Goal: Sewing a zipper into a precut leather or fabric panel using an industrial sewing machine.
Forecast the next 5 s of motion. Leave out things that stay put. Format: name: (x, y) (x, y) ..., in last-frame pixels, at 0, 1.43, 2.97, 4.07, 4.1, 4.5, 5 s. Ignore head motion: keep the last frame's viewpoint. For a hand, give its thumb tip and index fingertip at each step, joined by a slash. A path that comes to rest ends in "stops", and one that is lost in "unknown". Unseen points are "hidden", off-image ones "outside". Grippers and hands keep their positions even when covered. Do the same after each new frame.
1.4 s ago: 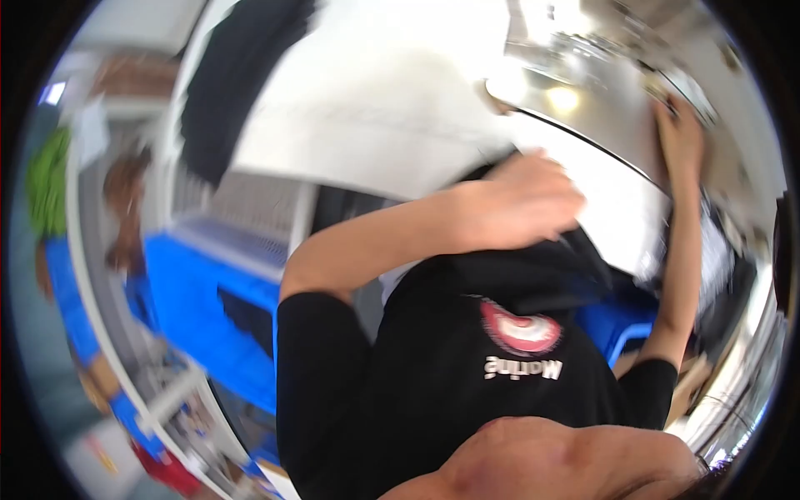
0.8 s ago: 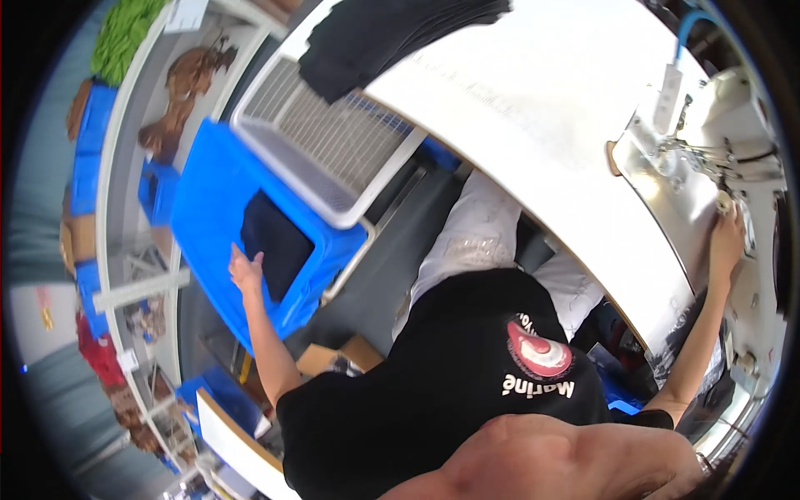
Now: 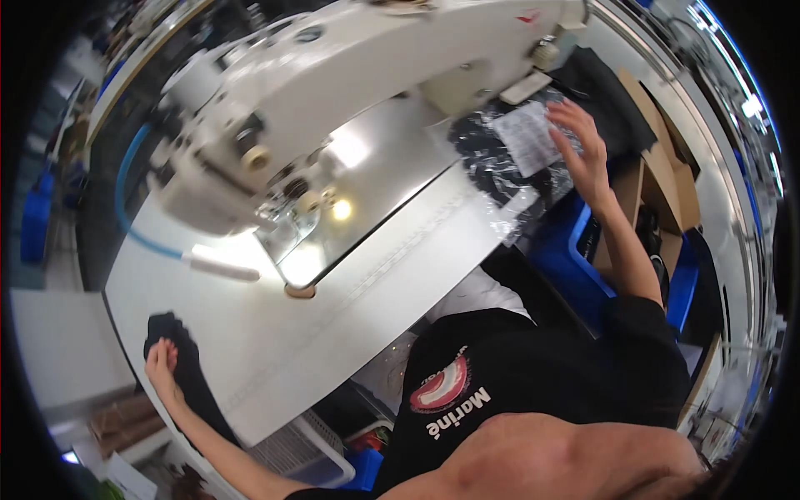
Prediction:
black fabric panel with zipper slot: (182, 362) (311, 355) (332, 286) (294, 269) stops
black folded fabric strip: (606, 102) hidden (393, 184) (418, 192) stops
left hand: (158, 338)/(165, 341) (268, 297)/(253, 290) (277, 206)/(271, 206) (385, 246)/(379, 228) (382, 239)/(376, 225) (372, 229)/(368, 225) (360, 242)/(371, 229)

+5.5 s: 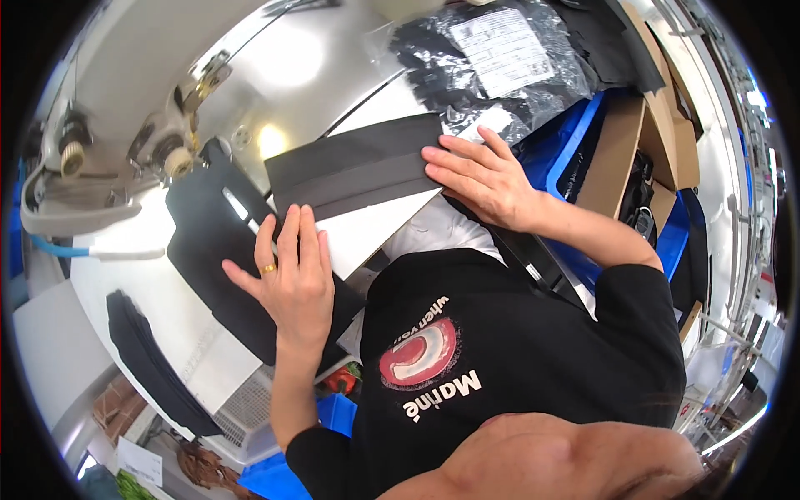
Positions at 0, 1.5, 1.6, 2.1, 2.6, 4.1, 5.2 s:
black folded fabric strip: (356, 167) (308, 145) (308, 151) (321, 187) stops
black zipper: hidden (325, 183) (325, 185) (324, 176) (320, 199) (307, 194) (309, 197)
left hand: (318, 236)/(304, 214) (307, 182)/(296, 161) (308, 184)/(295, 155) (322, 171)/(301, 143) (307, 179)/(310, 144) (283, 175)/(283, 155) (284, 155)/(280, 145)
right hand: (459, 183)/(438, 158) (329, 178)/(342, 190) (333, 183)/(345, 196) (342, 165)/(341, 214) (330, 186)/(330, 258) (331, 132)/(299, 129) (387, 248)/(376, 243)

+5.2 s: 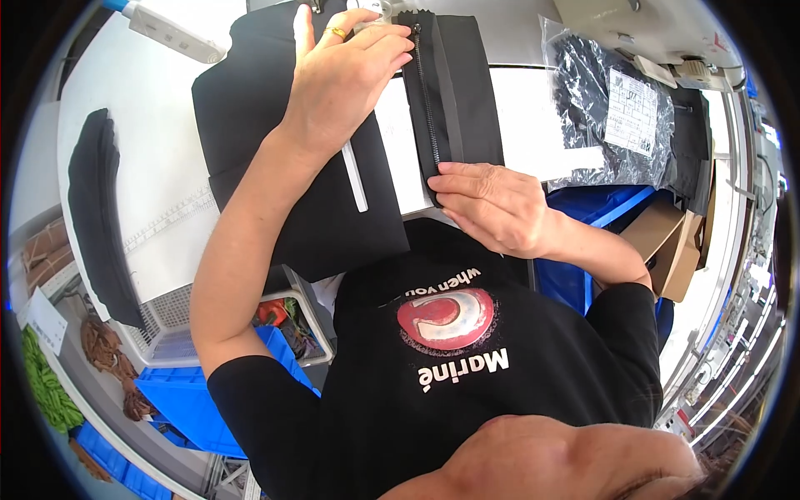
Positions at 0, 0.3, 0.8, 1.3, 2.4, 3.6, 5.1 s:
black fabric panel with zipper slot: (312, 187) (312, 187) (312, 187) (312, 187) (272, 150) (301, 152) (316, 161)
black zipper: (428, 110) (426, 113) (426, 118) (425, 114) (348, 125) stops
left hand: (402, 56)/(402, 45) (409, 85)/(401, 50) (413, 114)/(403, 54) (413, 115)/(400, 62) (283, 263)/(292, 196) (350, 259)/(370, 225) (310, 120)/(314, 88)
right hand: (450, 206)/(449, 195) (452, 211)/(450, 200) (428, 81)/(426, 45) (428, 85)/(423, 50) (375, 108)/(368, 69) (381, 84)/(354, 53) (379, 92)/(369, 66)

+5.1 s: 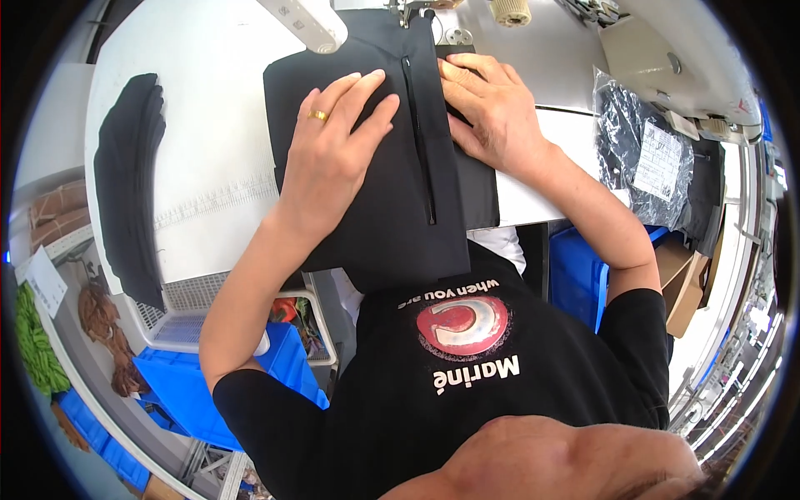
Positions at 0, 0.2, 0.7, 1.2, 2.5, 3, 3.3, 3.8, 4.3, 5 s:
black fabric panel with zipper slot: (381, 169) (384, 166) (384, 169) (389, 173) (389, 168) (389, 161) (391, 164) (391, 152) stops
black folded fabric strip: (476, 181) (476, 181) (476, 181) (476, 181) (476, 177) (477, 165) (477, 152) (479, 111) stops
black zipper: (420, 140) (420, 140) (420, 140) (420, 140) (427, 135) (425, 122) (427, 123) (430, 108) stops
left hand: (380, 128)/(392, 99) (385, 113)/(398, 88) (393, 111)/(401, 85) (398, 110)/(406, 79) (415, 116)/(415, 76) (412, 108)/(412, 67) (419, 116)/(409, 70) (420, 101)/(412, 53) stops
right hand: (444, 114)/(440, 88) (443, 116)/(442, 90) (439, 115)/(433, 88) (437, 114)/(426, 86) (447, 119)/(442, 85) (449, 106)/(443, 76) (432, 93)/(433, 46) (517, 87)/(525, 47) unknown

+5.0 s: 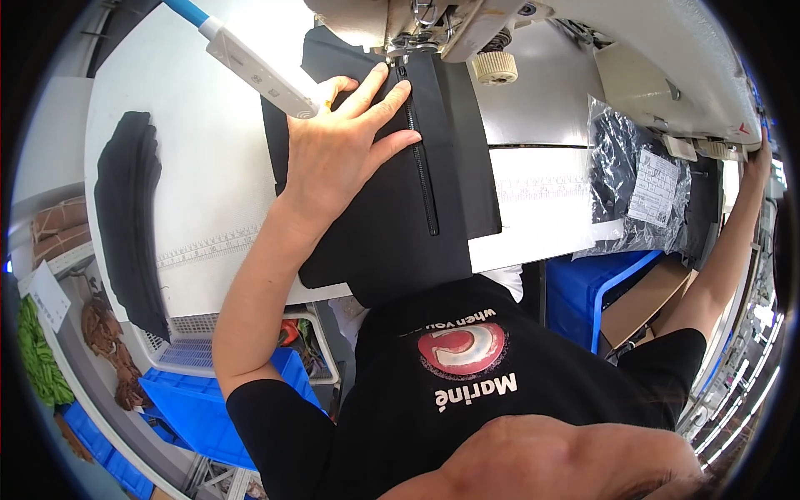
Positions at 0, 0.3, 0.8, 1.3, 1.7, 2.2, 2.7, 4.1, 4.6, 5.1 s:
black fabric panel with zipper slot: (388, 182) (389, 183) (388, 181) (390, 184) (388, 180) (389, 183) (384, 174) (380, 171) (365, 162) (368, 150)
black zipper: (421, 150) (422, 150) (420, 151) (422, 151) (423, 150) (425, 156) (416, 141) (414, 132) (416, 131) (426, 127)
left hand: (412, 139)/(406, 88) (413, 138)/(408, 88) (409, 134)/(404, 85) (411, 135)/(405, 87) (410, 134)/(406, 90) (418, 140)/(407, 93) (406, 135)/(392, 92) (397, 122)/(383, 84) (363, 113)/(326, 75) (324, 88)/(300, 92)

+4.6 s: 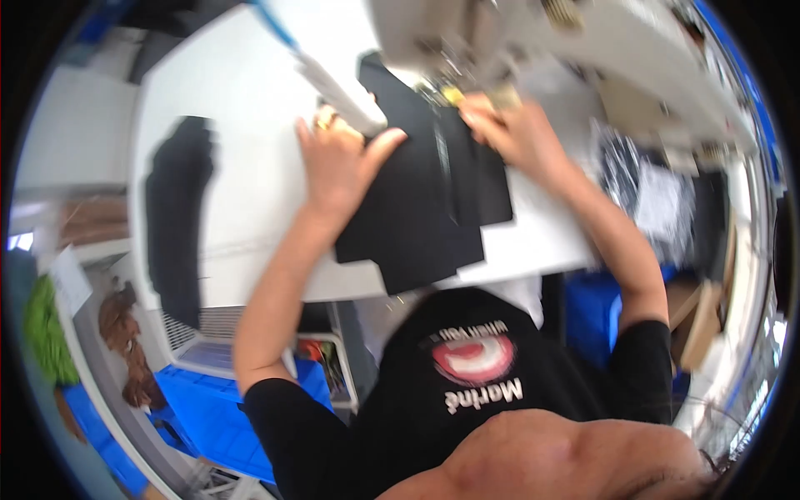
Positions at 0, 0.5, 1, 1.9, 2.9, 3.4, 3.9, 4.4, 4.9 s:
black fabric panel with zipper slot: (400, 181) (402, 173) (414, 187) (418, 180) (427, 145) (429, 144) (408, 166) (399, 169) (400, 172)
black zipper: (444, 156) (453, 154) (448, 159) (451, 199) (453, 184) (448, 182) (445, 163) stops
left hand: (399, 139)/(368, 105) (365, 116)/(343, 118) (404, 171)/(404, 140) (409, 196)/(426, 173) (416, 145)/(431, 128) (417, 144)/(436, 126) (406, 237)/(443, 205) (428, 252)/(438, 232) (428, 260)/(447, 231)
right hand: (462, 117)/(472, 127) (466, 121)/(447, 104) (476, 135)/(465, 115) (493, 232)/(482, 218) (474, 230)/(468, 222) (464, 241)/(453, 225) (464, 255)/(457, 236) (454, 283)/(463, 267) (453, 281)/(454, 261)

